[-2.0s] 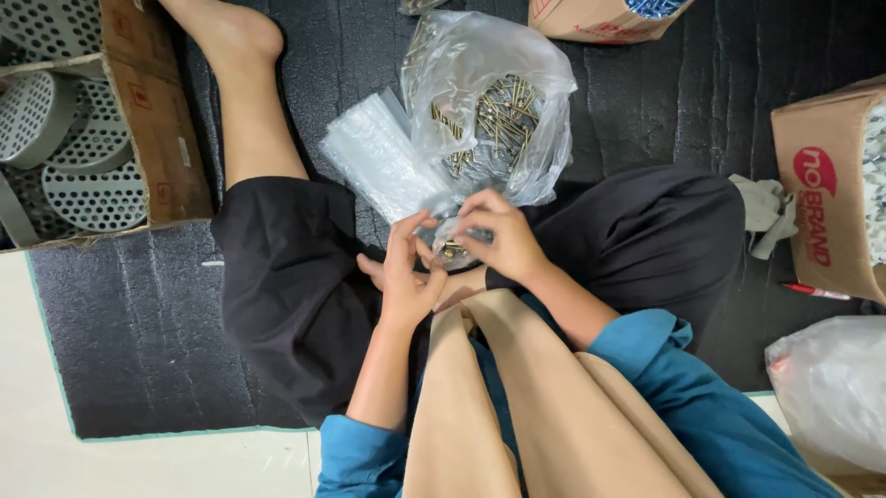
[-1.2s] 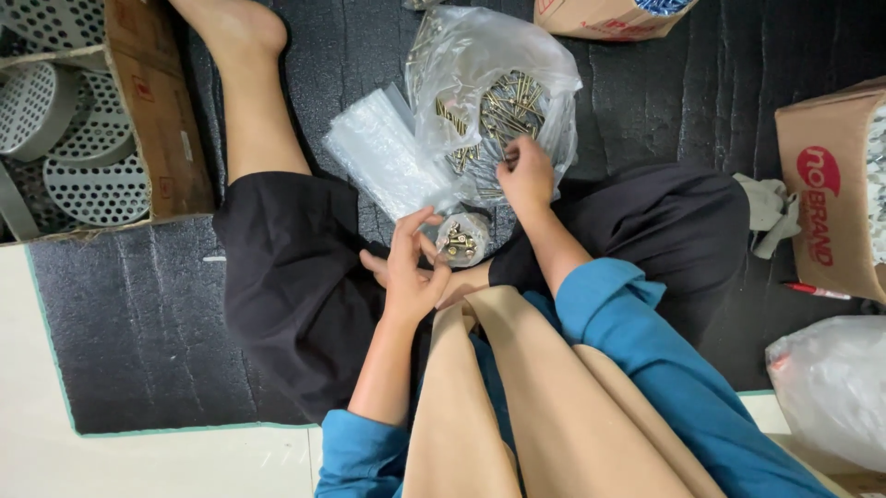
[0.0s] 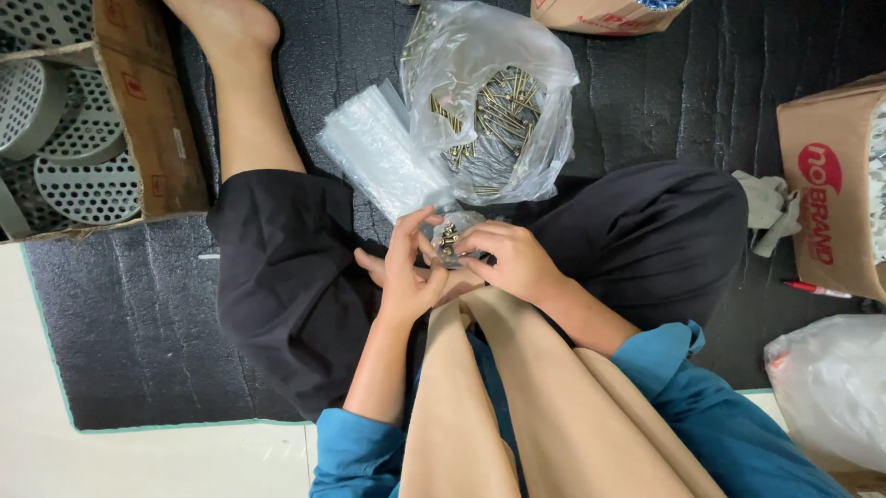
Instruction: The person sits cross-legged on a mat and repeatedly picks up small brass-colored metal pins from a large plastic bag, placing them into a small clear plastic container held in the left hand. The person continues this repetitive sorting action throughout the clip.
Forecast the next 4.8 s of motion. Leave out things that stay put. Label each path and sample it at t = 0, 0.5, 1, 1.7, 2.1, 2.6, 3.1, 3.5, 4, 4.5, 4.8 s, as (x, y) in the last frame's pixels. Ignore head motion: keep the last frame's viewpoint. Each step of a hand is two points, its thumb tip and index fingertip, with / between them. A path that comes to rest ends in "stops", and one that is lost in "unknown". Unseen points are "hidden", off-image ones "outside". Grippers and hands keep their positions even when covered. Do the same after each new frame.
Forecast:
brass screw: hidden hidden hidden (552, 161) (491, 224) (483, 232) (465, 238) (468, 232) hidden hidden hidden
left hand: (434, 262)/(428, 209) (432, 262)/(425, 207) (465, 280)/(440, 199) (464, 261)/(449, 201) (469, 257)/(457, 210) (468, 257)/(462, 213) (470, 249)/(459, 206) (472, 254)/(459, 205) (472, 255)/(457, 202) stops
right hand: (462, 256)/(455, 255) (500, 181)/(500, 172) (474, 161)/(477, 153) (549, 160)/(548, 153) (497, 222)/(499, 210) (490, 232)/(492, 221) (470, 239)/(467, 232) (472, 233)/(467, 226) (475, 228)/(471, 224) (474, 249)/(482, 225) (482, 240)/(480, 234)

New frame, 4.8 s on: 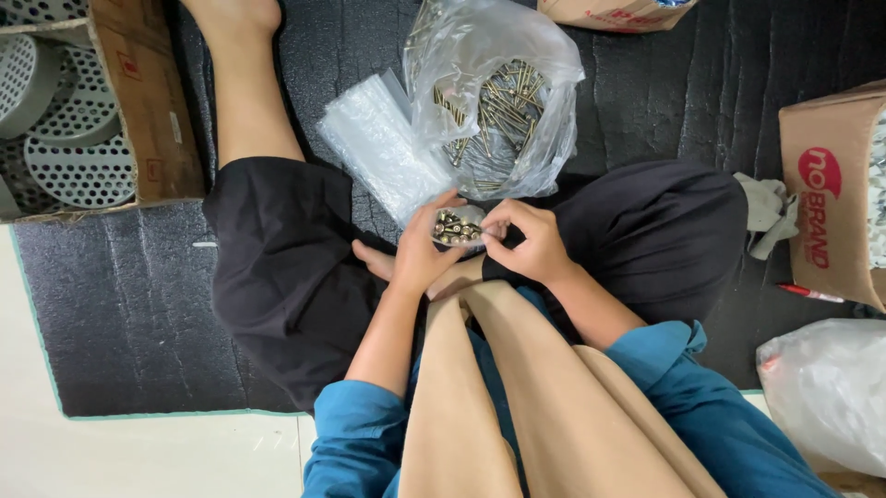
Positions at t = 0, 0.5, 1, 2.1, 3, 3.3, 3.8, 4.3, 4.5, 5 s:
brass screw: hidden hidden hidden (495, 228) (464, 227) (461, 233) (451, 237) (448, 239) hidden hidden
right hand: (482, 232)/(481, 226) (486, 220)/(486, 209) (478, 160)/(476, 142) (480, 229)/(471, 226) (467, 227)/(454, 218) (463, 234)/(455, 225) (461, 233)/(451, 230) (460, 239)/(456, 237) (466, 231)/(464, 228) (459, 221)/(455, 223)

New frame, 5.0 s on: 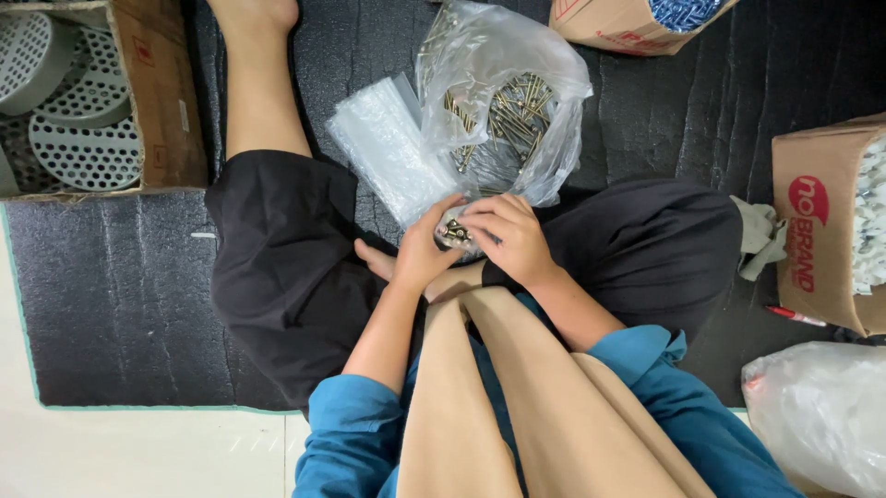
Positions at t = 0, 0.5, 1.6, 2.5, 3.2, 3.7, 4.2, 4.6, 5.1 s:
brass screw: hidden hidden hidden hidden hidden (502, 160) (489, 223) (462, 228) hidden
right hand: (467, 222)/(463, 224) (470, 224)/(463, 221) (460, 223)/(462, 224) (475, 217)/(456, 215) (491, 164)/(489, 141) (499, 169)/(501, 156) (498, 216)/(509, 210) (463, 225)/(471, 225) (464, 228)/(461, 231)

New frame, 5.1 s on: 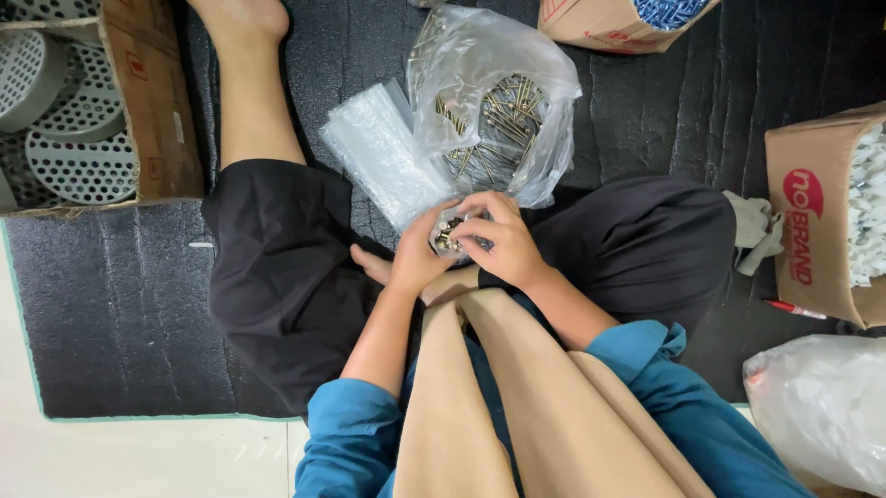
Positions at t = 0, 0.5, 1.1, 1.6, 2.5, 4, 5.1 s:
brass screw: hidden hidden hidden hidden (508, 158) (463, 239) hidden
left hand: (465, 248)/(459, 202) (469, 253)/(459, 203) (466, 252)/(456, 196) (467, 255)/(466, 204) (466, 260)/(460, 201) (468, 262)/(461, 199) (479, 260)/(471, 216)
right hand: (459, 232)/(456, 235) (452, 249)/(455, 221) (488, 221)/(483, 215) (492, 209)/(486, 196) (503, 155)/(508, 149) (473, 242)/(476, 238) (498, 178)/(504, 157)

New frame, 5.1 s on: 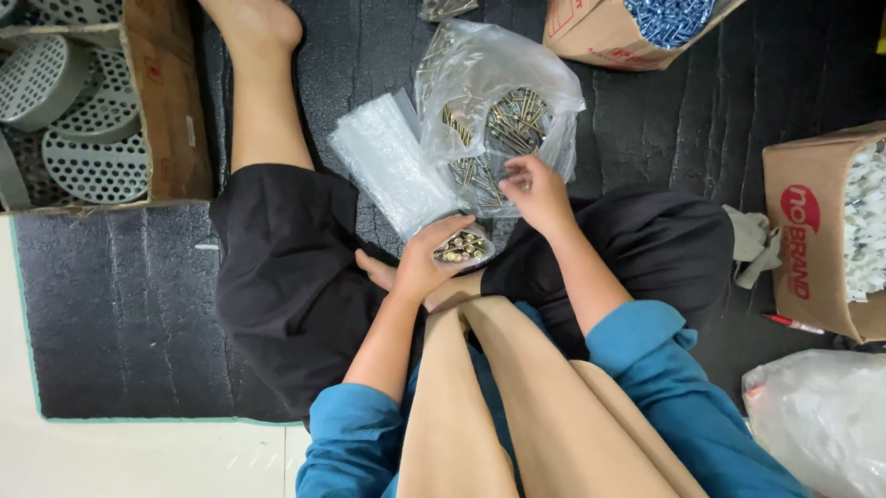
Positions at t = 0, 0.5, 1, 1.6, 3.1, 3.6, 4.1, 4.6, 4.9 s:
brass screw: hidden hidden (490, 177) (500, 222) (466, 245) hidden hidden hidden hidden
brass screw: hidden hidden hidden hidden hidden hidden (493, 187) (509, 226) (459, 250)
right hand: (502, 184)/(508, 165) (477, 211)/(477, 173) (492, 178)/(491, 163) (502, 217)/(505, 182) (498, 242)/(494, 221) (503, 210)/(502, 193) (486, 196)/(493, 177) (495, 240)/(493, 230) (478, 255)/(472, 246)

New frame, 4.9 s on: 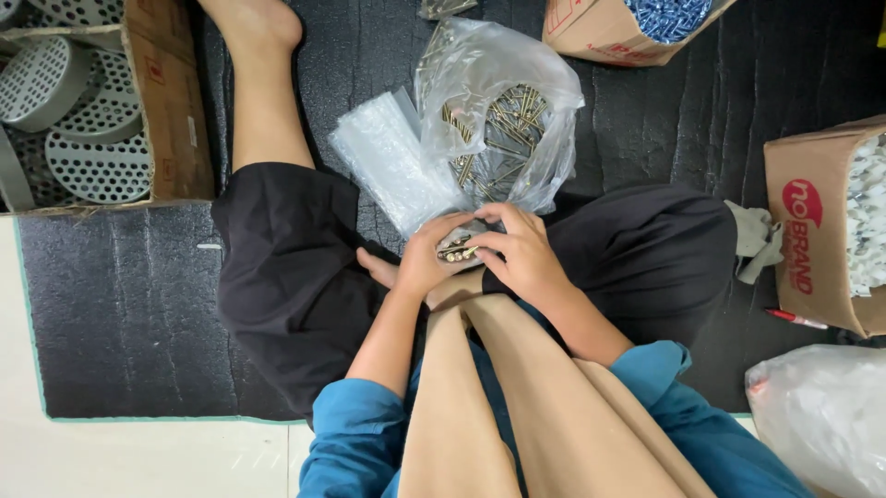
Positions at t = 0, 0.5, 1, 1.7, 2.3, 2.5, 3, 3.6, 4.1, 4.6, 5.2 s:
brass screw: hidden hidden hidden hidden (483, 187) (495, 181) (498, 228) (458, 248) (451, 250) hidden hidden
right hand: (477, 254)/(471, 245) (485, 245)/(478, 240) (480, 230)/(473, 225) (477, 201)/(477, 181) (482, 191)/(484, 185) (486, 182)/(492, 170) (502, 226)/(508, 199) (483, 253)/(464, 244) (471, 252)/(459, 244) (517, 180)/(513, 161) (482, 189)/(481, 178)

